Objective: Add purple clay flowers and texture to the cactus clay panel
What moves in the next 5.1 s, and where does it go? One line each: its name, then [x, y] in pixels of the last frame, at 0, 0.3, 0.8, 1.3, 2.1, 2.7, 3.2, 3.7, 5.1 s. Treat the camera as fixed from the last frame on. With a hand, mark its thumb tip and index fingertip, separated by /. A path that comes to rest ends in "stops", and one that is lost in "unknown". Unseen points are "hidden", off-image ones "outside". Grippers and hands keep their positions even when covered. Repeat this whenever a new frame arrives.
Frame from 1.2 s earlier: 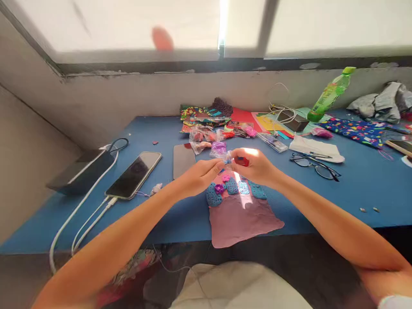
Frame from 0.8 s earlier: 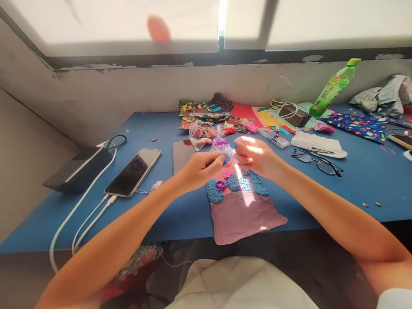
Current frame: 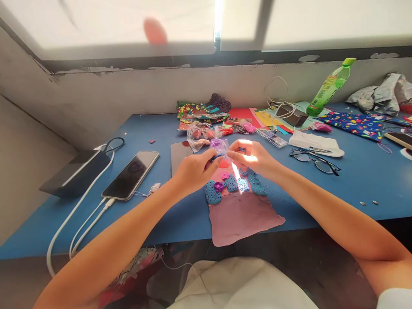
small clear plastic bag of blue clay: [221, 157] [217, 158] [212, 172] [212, 176] [216, 179] [236, 134] [238, 131] stops
blue-purple clay lump: hidden hidden [200, 159] [201, 160] [202, 161] [205, 158] [214, 156] [217, 152] [222, 152]
left hand: [219, 158]/[212, 165] [213, 142]/[208, 163] [221, 157]/[218, 166] [225, 161]/[220, 167] [228, 167]/[222, 170] [212, 150]/[213, 153] [226, 157]/[218, 155] [217, 150]/[222, 147] [227, 155]/[224, 164]
right hand: [223, 154]/[231, 157] [229, 151]/[235, 155] [224, 160]/[227, 162] [223, 165]/[231, 171] [223, 169]/[237, 178] [243, 129]/[247, 136] [235, 134]/[239, 137] [225, 155]/[228, 152] [229, 153]/[222, 148]

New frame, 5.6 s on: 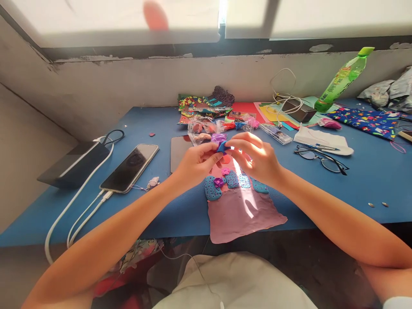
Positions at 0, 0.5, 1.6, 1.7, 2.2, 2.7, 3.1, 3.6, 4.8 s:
blue-purple clay lump: [221, 148] [224, 148] [227, 147] [226, 149] [225, 152] [223, 156] [229, 151] [221, 144] [228, 139]
left hand: [228, 154]/[226, 155] [221, 154]/[222, 147] [225, 152]/[222, 150] [228, 157]/[225, 154] [227, 153]/[228, 158] [231, 161]/[230, 165] [229, 152]/[225, 160] [220, 142]/[217, 147] [220, 141]/[218, 153]
right hand: [231, 150]/[223, 149] [226, 153]/[223, 149] [233, 144]/[233, 144] [230, 148]/[230, 146] [224, 159]/[234, 160] [225, 164]/[216, 152] [229, 153]/[228, 153] [230, 152]/[226, 152] [232, 141]/[233, 136]

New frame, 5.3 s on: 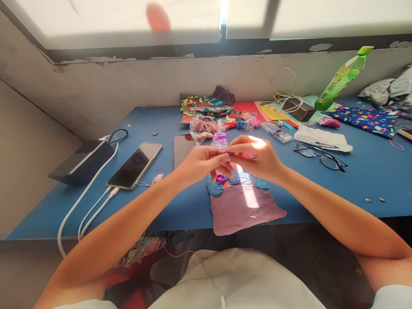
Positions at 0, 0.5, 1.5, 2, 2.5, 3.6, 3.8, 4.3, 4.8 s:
blue-purple clay lump: [229, 154] [227, 135] [228, 135] [225, 151] [228, 150] [229, 152] [227, 144] [232, 150] [226, 144]
left hand: [239, 157]/[233, 165] [224, 139]/[220, 149] [223, 142]/[223, 153] [234, 144]/[230, 161] [235, 148]/[222, 161] [236, 152]/[226, 161] [226, 143]/[221, 154] [237, 150]/[233, 160] [225, 145]/[224, 153]
right hand: [227, 156]/[222, 157] [237, 134]/[242, 127] [244, 125]/[240, 135] [225, 156]/[216, 152] [227, 152]/[222, 154] [227, 154]/[228, 153] [234, 141]/[236, 141] [227, 158]/[224, 148] [233, 144]/[231, 142]

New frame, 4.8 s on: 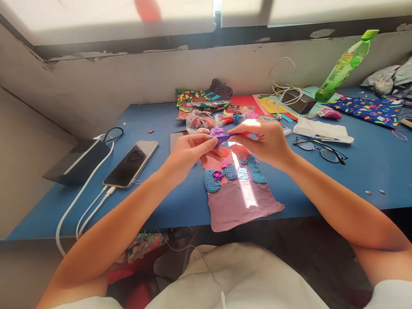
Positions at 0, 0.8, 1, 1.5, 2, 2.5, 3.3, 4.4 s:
blue-purple clay lump: [221, 139] [225, 149] [223, 143] [221, 143] [221, 142] [215, 161] [223, 145] [220, 146]
left hand: [220, 140]/[219, 149] [232, 150]/[228, 159] [226, 143]/[223, 151] [224, 138]/[229, 148] [223, 140]/[219, 150] [230, 150]/[232, 161] [228, 151]/[223, 160] [231, 150]/[227, 157]
right hand: [228, 138]/[226, 137] [222, 152]/[221, 152] [224, 139]/[227, 141] [224, 151]/[220, 136] [226, 137]/[232, 139] [218, 166]/[213, 146] [222, 150]/[221, 148] [222, 148]/[215, 144]

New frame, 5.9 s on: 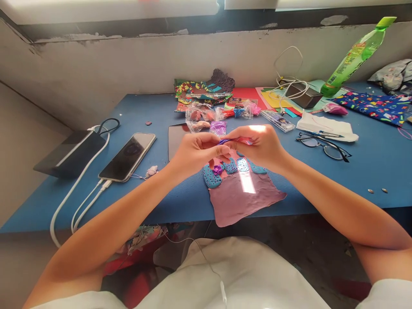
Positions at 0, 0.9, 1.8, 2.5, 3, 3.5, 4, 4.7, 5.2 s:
blue-purple clay lump: [224, 142] [218, 132] [225, 126] [223, 144] [227, 142] [218, 131] [223, 147] [222, 129] [221, 133]
left hand: [237, 148]/[227, 150] [226, 134]/[226, 139] [215, 133]/[213, 135] [230, 140]/[227, 143] [229, 141]/[223, 153] [218, 133]/[219, 141] [233, 145]/[227, 155] [215, 127]/[223, 130] [220, 134]/[219, 133]
right hand: [224, 142]/[222, 144] [236, 133]/[218, 128] [234, 120]/[234, 123] [229, 148]/[208, 129] [223, 145]/[219, 145] [228, 132]/[229, 130] [222, 151]/[213, 147] [228, 136]/[227, 136] [229, 132]/[228, 133]

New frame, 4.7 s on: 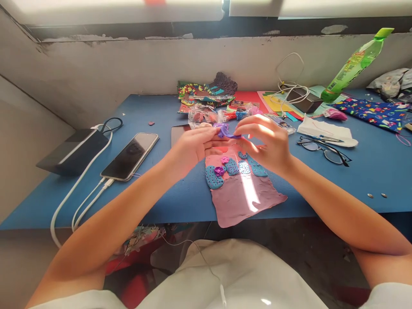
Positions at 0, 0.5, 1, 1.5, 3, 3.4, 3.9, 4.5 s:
blue-purple clay lump: [226, 131] [225, 135] [230, 138] [226, 131] [228, 140] [229, 147] [223, 132] [229, 143]
left hand: [219, 129]/[227, 133] [224, 135]/[223, 135] [227, 135]/[234, 134] [221, 131]/[223, 135] [229, 134]/[232, 146] [235, 146]/[229, 150] [220, 125]/[222, 131] [234, 142]/[229, 148]
right hand: [232, 138]/[231, 138] [233, 134]/[232, 135] [231, 142]/[227, 134] [234, 129]/[238, 130] [226, 147]/[226, 136] [227, 150]/[229, 149] [232, 140]/[231, 142] [230, 146]/[231, 145]

